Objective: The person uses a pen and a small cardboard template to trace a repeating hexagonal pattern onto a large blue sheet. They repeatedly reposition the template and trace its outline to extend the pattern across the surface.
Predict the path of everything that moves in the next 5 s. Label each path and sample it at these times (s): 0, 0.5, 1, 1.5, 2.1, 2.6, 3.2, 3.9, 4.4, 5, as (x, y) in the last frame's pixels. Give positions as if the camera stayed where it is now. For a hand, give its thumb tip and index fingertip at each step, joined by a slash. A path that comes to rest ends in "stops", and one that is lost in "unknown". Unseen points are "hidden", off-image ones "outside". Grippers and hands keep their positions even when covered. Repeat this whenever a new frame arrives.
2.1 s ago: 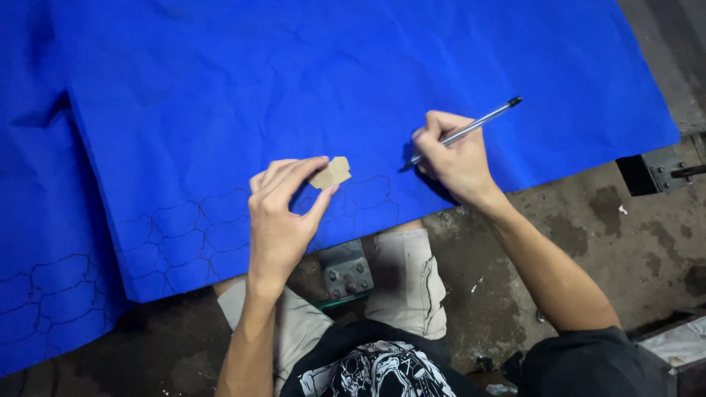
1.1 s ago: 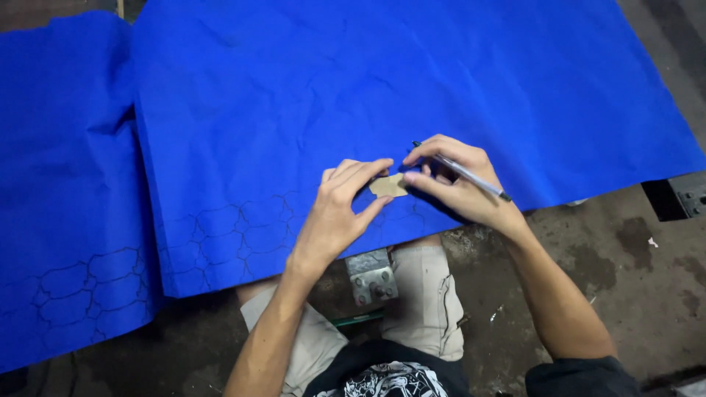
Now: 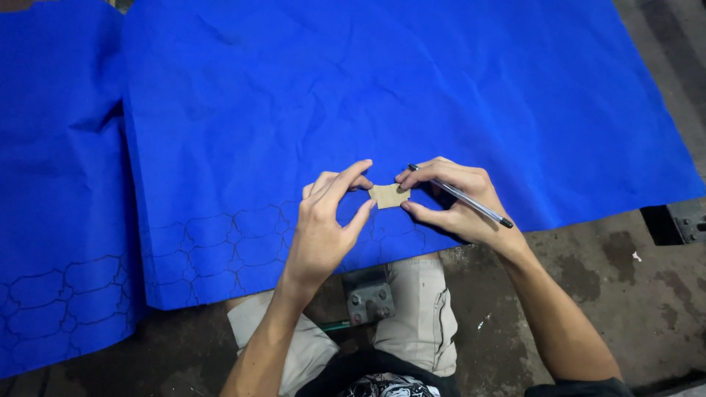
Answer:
left hand: (372, 202)/(372, 160) (374, 201)/(373, 161) (347, 194)/(368, 153) (345, 194)/(365, 152) (379, 207)/(368, 151) stops

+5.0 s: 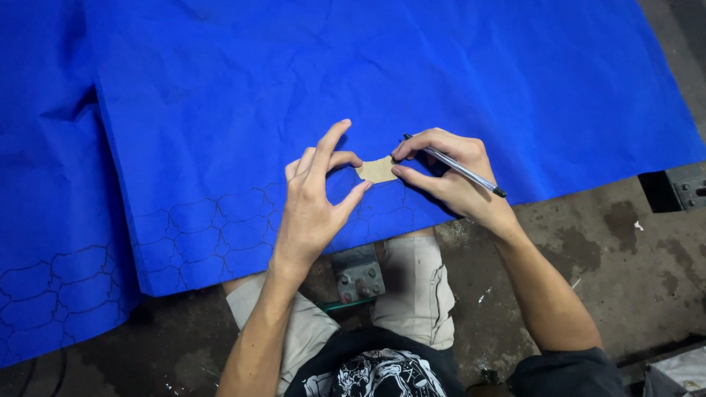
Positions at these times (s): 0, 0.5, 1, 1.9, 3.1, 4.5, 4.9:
left hand: (371, 184)/(348, 121) (352, 165)/(346, 123) (342, 160)/(342, 117) (374, 175)/(376, 155) (387, 173)/(390, 172) stops
right hand: (394, 167)/(397, 158) (394, 167)/(396, 158) (392, 167)/(394, 158) (392, 167)/(393, 158) (401, 177)/(409, 166) (398, 175)/(407, 172) (396, 178)/(406, 174)

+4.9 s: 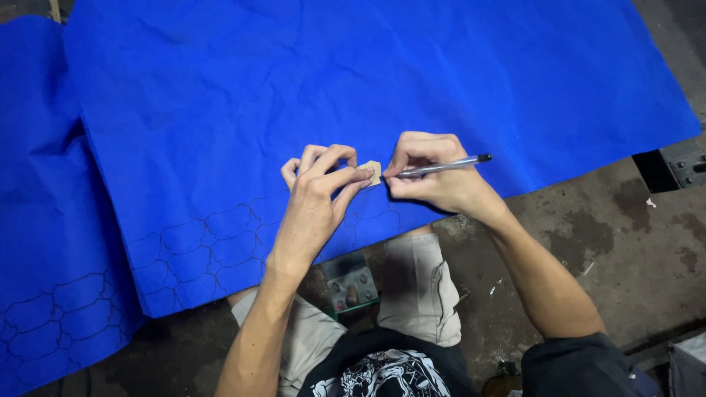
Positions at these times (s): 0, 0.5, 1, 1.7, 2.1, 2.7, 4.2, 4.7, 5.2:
clear ballpoint pen with black ends: (437, 168) (438, 166) (436, 167) (436, 168) (436, 143) (430, 146) stops
right hand: (378, 183)/(388, 178) (378, 180)/(390, 175) (378, 178)/(387, 177) (376, 177)/(386, 173) (384, 158)/(389, 156) (376, 155)/(396, 172) (375, 150)/(403, 166) stops

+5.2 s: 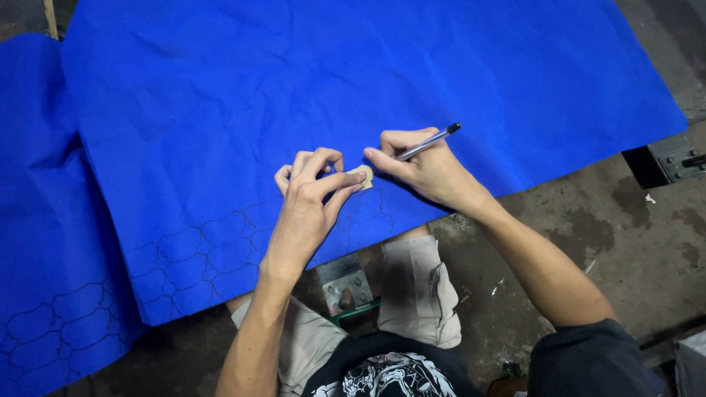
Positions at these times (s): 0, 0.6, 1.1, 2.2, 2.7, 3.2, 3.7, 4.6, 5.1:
clear ballpoint pen with black ends: (417, 149) (432, 137) (433, 165) (420, 168) (420, 169) (420, 171) (419, 169) (416, 166) (438, 151)
right hand: (367, 152)/(395, 168) (373, 139)/(388, 155) (379, 179)/(382, 166) (377, 167)/(373, 163) (375, 168)/(374, 163) (377, 171)/(376, 167) (374, 169)/(369, 164) (365, 173)/(365, 161) (401, 133)/(380, 126)

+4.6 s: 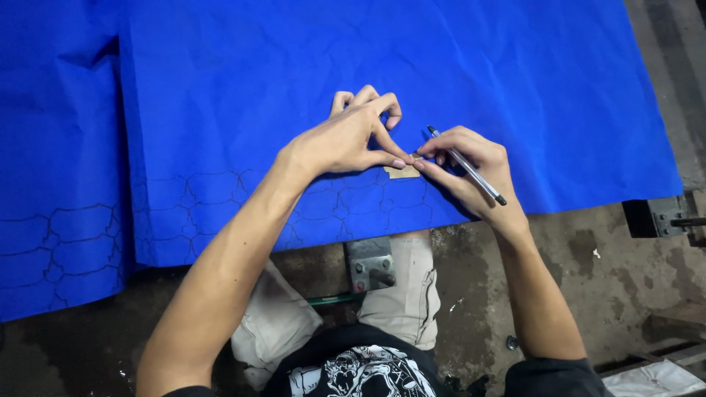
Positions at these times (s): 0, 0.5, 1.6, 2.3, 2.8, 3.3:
small tan cardboard template: (402, 168) (403, 167) (394, 169) (391, 172) stops
clear ballpoint pen with black ends: (467, 165) (490, 157) (449, 163) (439, 157) stops
right hand: (413, 161)/(417, 149) (459, 131)/(439, 120) (408, 178)/(407, 169) (397, 171)/(394, 167) stops

